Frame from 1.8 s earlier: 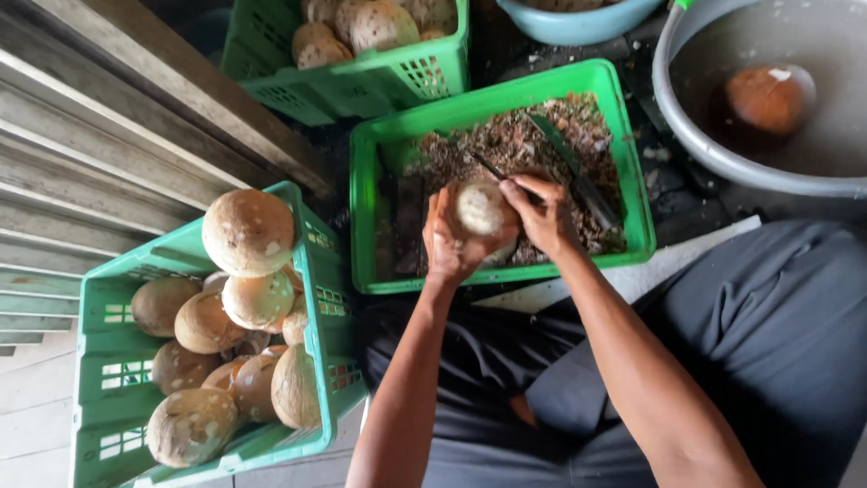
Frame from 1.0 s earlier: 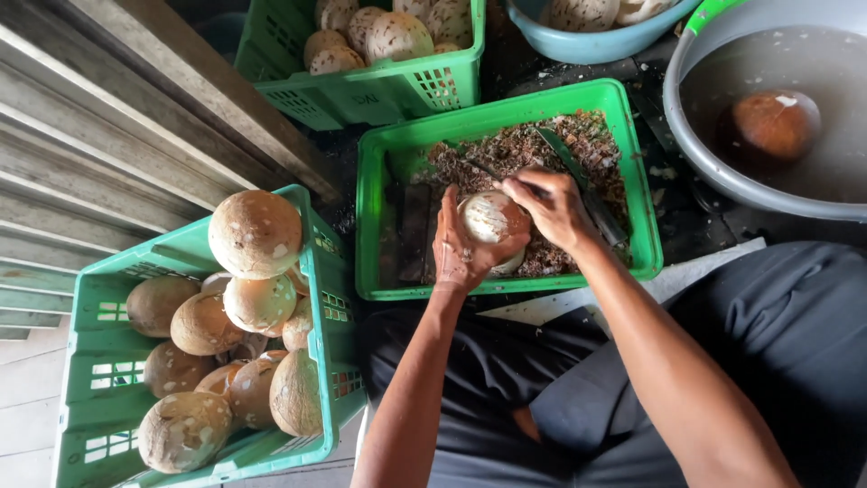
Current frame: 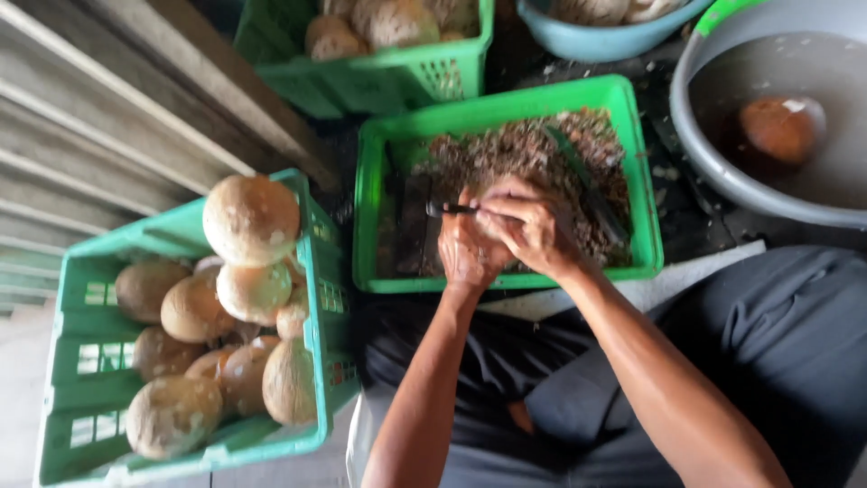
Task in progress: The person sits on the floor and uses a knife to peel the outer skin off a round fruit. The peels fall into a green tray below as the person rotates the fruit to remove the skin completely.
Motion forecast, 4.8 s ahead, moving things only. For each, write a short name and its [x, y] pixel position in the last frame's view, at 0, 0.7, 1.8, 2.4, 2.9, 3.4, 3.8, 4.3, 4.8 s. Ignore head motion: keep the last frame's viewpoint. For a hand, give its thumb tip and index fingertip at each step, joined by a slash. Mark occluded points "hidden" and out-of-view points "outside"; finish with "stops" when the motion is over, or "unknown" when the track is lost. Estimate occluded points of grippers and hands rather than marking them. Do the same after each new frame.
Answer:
small black peeling knife: [467, 209] [535, 165] [523, 180] [511, 184] [500, 186] [536, 169] [469, 207] [474, 208] [479, 193]
left hand: [521, 230]/[475, 186] [528, 239]/[471, 192] [533, 241]/[461, 184] [530, 244]/[471, 188] [523, 239]/[458, 189] [524, 253]/[486, 192] [518, 236]/[488, 199] [513, 223]/[479, 185] [525, 244]/[474, 196]
right hand: [479, 215]/[475, 210] [535, 168]/[534, 172] [527, 185]/[526, 189] [491, 187]/[490, 185] [499, 194]/[501, 187] [538, 178]/[533, 183] [480, 211]/[478, 209] [482, 215]/[480, 208] [491, 198]/[486, 196]

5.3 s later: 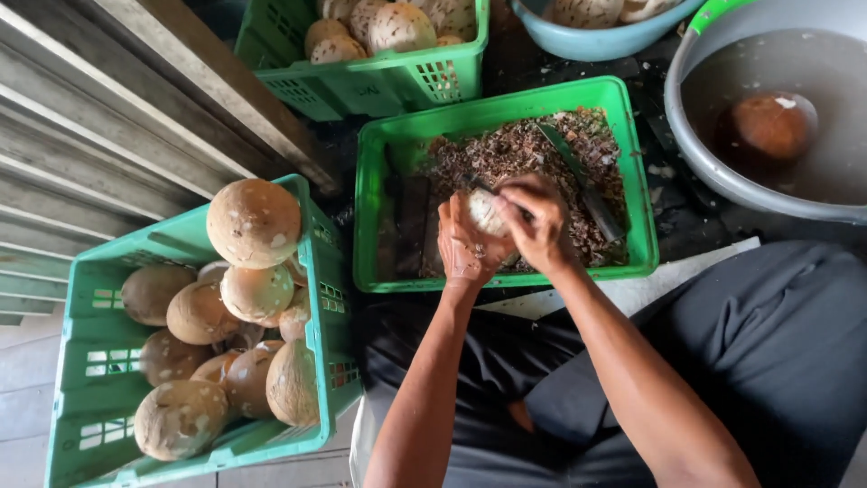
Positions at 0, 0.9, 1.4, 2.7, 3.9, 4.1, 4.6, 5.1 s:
small black peeling knife: [504, 198] [488, 191] [535, 184] [469, 200] [472, 198] [506, 197] [496, 184] [506, 186]
left hand: [513, 235]/[473, 198] [525, 244]/[478, 193] [521, 252]/[466, 178] [515, 248]/[474, 208] [513, 247]/[473, 197] [522, 248]/[472, 192] [517, 236]/[469, 191] [518, 233]/[469, 191]
right hand: [497, 200]/[495, 199] [489, 193]/[487, 197] [535, 193]/[536, 192] [482, 209]/[476, 202] [488, 208]/[484, 200] [504, 203]/[504, 199] [499, 193]/[503, 188] [504, 189]/[502, 186]

